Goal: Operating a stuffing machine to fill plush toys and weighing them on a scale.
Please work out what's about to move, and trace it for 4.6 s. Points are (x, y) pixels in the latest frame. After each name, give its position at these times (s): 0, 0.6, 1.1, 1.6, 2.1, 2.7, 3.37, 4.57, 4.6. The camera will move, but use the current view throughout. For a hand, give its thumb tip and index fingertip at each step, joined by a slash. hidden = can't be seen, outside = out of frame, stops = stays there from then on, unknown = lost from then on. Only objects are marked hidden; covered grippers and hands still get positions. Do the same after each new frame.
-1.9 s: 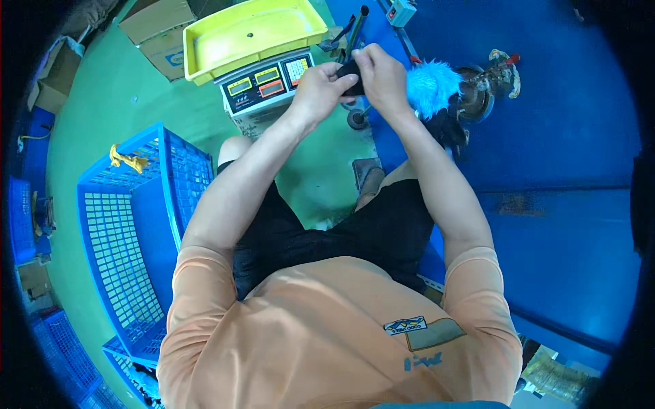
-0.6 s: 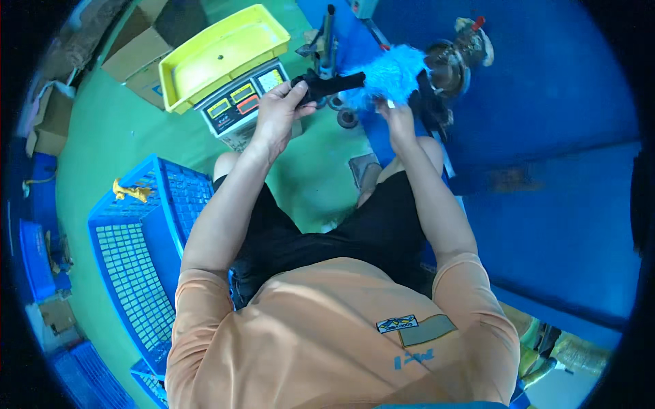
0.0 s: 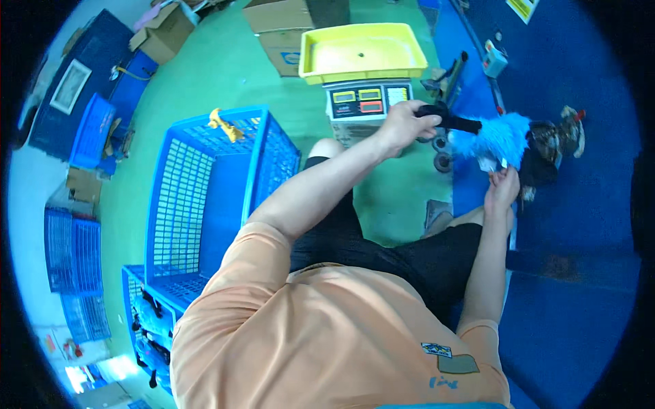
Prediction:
blue furry plush toy with black limbs: (497, 140) (494, 138) (494, 139) (497, 135) (508, 137) (513, 136) (495, 130) (458, 133) (455, 136)
left hand: (435, 121)/(435, 118) (428, 115)/(427, 113) (430, 116)/(428, 113) (422, 121)/(423, 119) (436, 131)/(440, 130) (435, 115)/(438, 116) (407, 117)/(407, 115) (428, 141)/(426, 130) (428, 144)/(426, 132)
right hand: (508, 167)/(503, 173) (503, 166)/(497, 162) (501, 164)/(492, 162) (477, 147)/(484, 138) (460, 111)/(469, 122) (469, 116)/(477, 125) (448, 131)/(461, 121) (471, 118)/(450, 105) (451, 115)/(444, 107)

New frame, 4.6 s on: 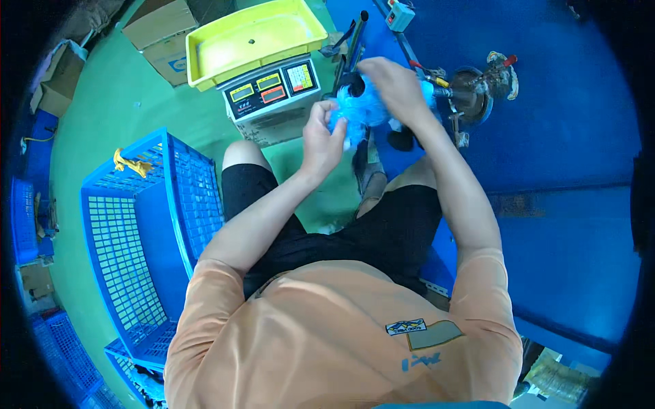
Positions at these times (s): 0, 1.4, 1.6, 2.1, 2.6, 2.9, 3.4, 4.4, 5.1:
blue furry plush toy with black limbs: (370, 105) (396, 103) (391, 104) (376, 107) (374, 96) (377, 90) (365, 94) (365, 92) (352, 94)
left hand: (341, 120)/(336, 108) (331, 93)/(333, 98) (310, 100)/(314, 103) (276, 111)/(282, 110) (333, 98)/(324, 80) (346, 87)/(336, 78) (331, 83)/(327, 78) (346, 84)/(337, 67) (326, 89)/(318, 71)
right hand: (363, 88)/(352, 79) (376, 99)/(383, 85) (360, 101)/(371, 89) (337, 103)/(352, 91) (372, 52)/(386, 64) (383, 61)/(396, 58) (369, 89)/(371, 76) (362, 96)/(364, 81) (356, 97)/(363, 82)

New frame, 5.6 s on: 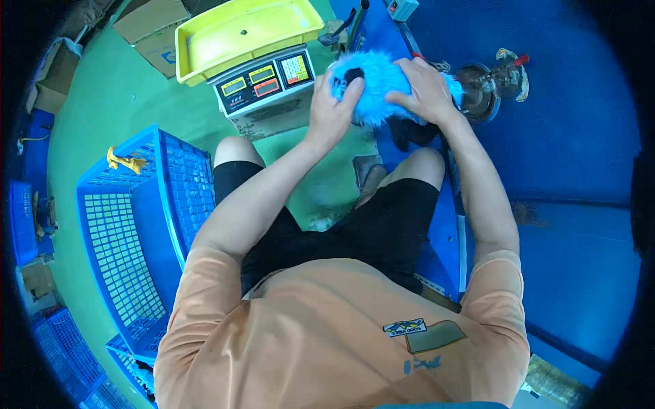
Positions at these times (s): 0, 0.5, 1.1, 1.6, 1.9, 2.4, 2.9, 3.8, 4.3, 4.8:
blue furry plush toy with black limbs: (382, 89) (356, 92) (387, 93) (371, 82) (339, 92) (382, 86) (351, 85) (328, 87) (322, 92) (320, 80)
left hand: (352, 82)/(343, 62) (338, 92)/(330, 66) (356, 88)/(349, 66) (342, 77)/(329, 56) (323, 90)/(309, 68) (344, 94)/(330, 75) (317, 102)/(293, 84) (340, 106)/(329, 93) (336, 107)/(332, 104) (333, 98)/(328, 93)
right hand: (381, 83)/(394, 75) (366, 57)/(376, 67) (398, 57)/(405, 68) (389, 54)/(394, 63) (374, 58)/(381, 66) (397, 57)/(403, 66) (366, 56)/(378, 65) stops

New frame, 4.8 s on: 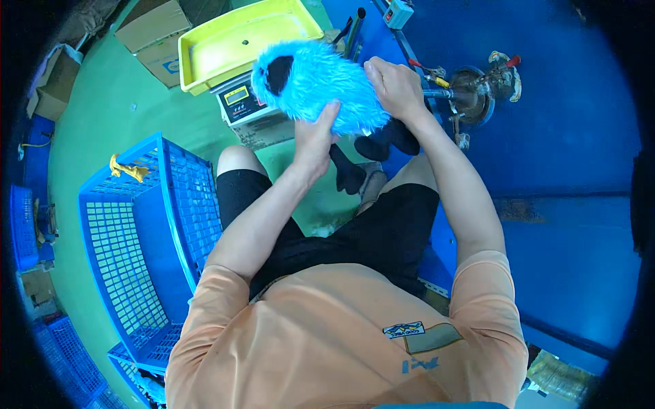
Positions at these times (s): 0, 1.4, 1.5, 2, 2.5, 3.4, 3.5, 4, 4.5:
blue furry plush toy with black limbs: (322, 88) (269, 76) (221, 43) (232, 40) (233, 44) (234, 42) (236, 42) (233, 93) (256, 122)
left hand: (336, 105)/(330, 100) (255, 82)/(254, 83) (199, 52)/(209, 59) (225, 54)/(231, 55) (241, 123)/(245, 123) (232, 44)/(242, 52) (228, 39)/(240, 47) (192, 129)/(222, 121) (223, 149)/(238, 162)
right hand: (368, 67)/(374, 76) (362, 63)/(368, 72) (371, 64)/(382, 75) (372, 65)/(384, 76) (375, 66)/(387, 79) (373, 67)/(385, 78) (369, 65)/(381, 75) (306, 75)/(299, 72) (317, 119)/(318, 117)

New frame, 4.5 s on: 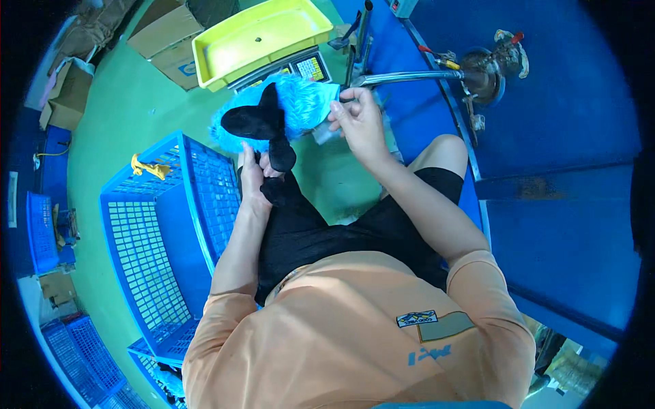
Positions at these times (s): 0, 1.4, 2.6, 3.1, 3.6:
blue furry plush toy with black limbs: (274, 112) (364, 84) (310, 92) (151, 145) (160, 403)
left hand: (244, 141)/(259, 152) (392, 109)/(393, 128) (323, 120)/(326, 135) (154, 178)/(167, 184) (146, 377)/(148, 371)
right hand: (333, 105)/(334, 104) (398, 49)/(405, 55) (364, 38)/(369, 40) (373, 48)/(377, 49) (387, 34)/(393, 44)

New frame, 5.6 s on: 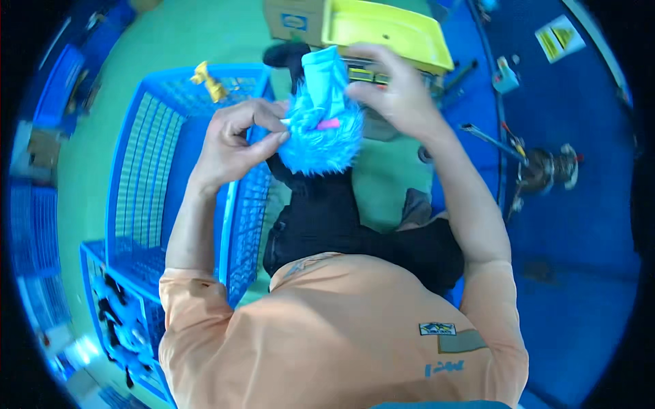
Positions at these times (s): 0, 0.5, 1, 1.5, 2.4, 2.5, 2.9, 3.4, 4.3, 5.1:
blue furry plush toy with black limbs: (321, 131) (409, 167) (450, 142) (484, 150) (480, 119) (476, 117) (475, 129) (509, 141) (511, 152) (521, 160)
left hand: (283, 134)/(279, 131) (371, 144)/(369, 139) (410, 107)/(407, 108) (443, 111)/(445, 110) (444, 138)/(444, 137) (433, 134)/(434, 135) (425, 130)/(433, 126) (467, 138)/(475, 118) (448, 122)/(447, 120) (459, 137)/(459, 130)
right hand: (346, 88)/(352, 58) (412, 142)/(414, 143) (452, 137)/(456, 143) (518, 157)/(527, 154) (493, 115)/(495, 120) (487, 111)/(493, 116) (476, 108)/(485, 109) (490, 146)/(499, 136) (482, 144)/(484, 136) (490, 146)/(495, 140)

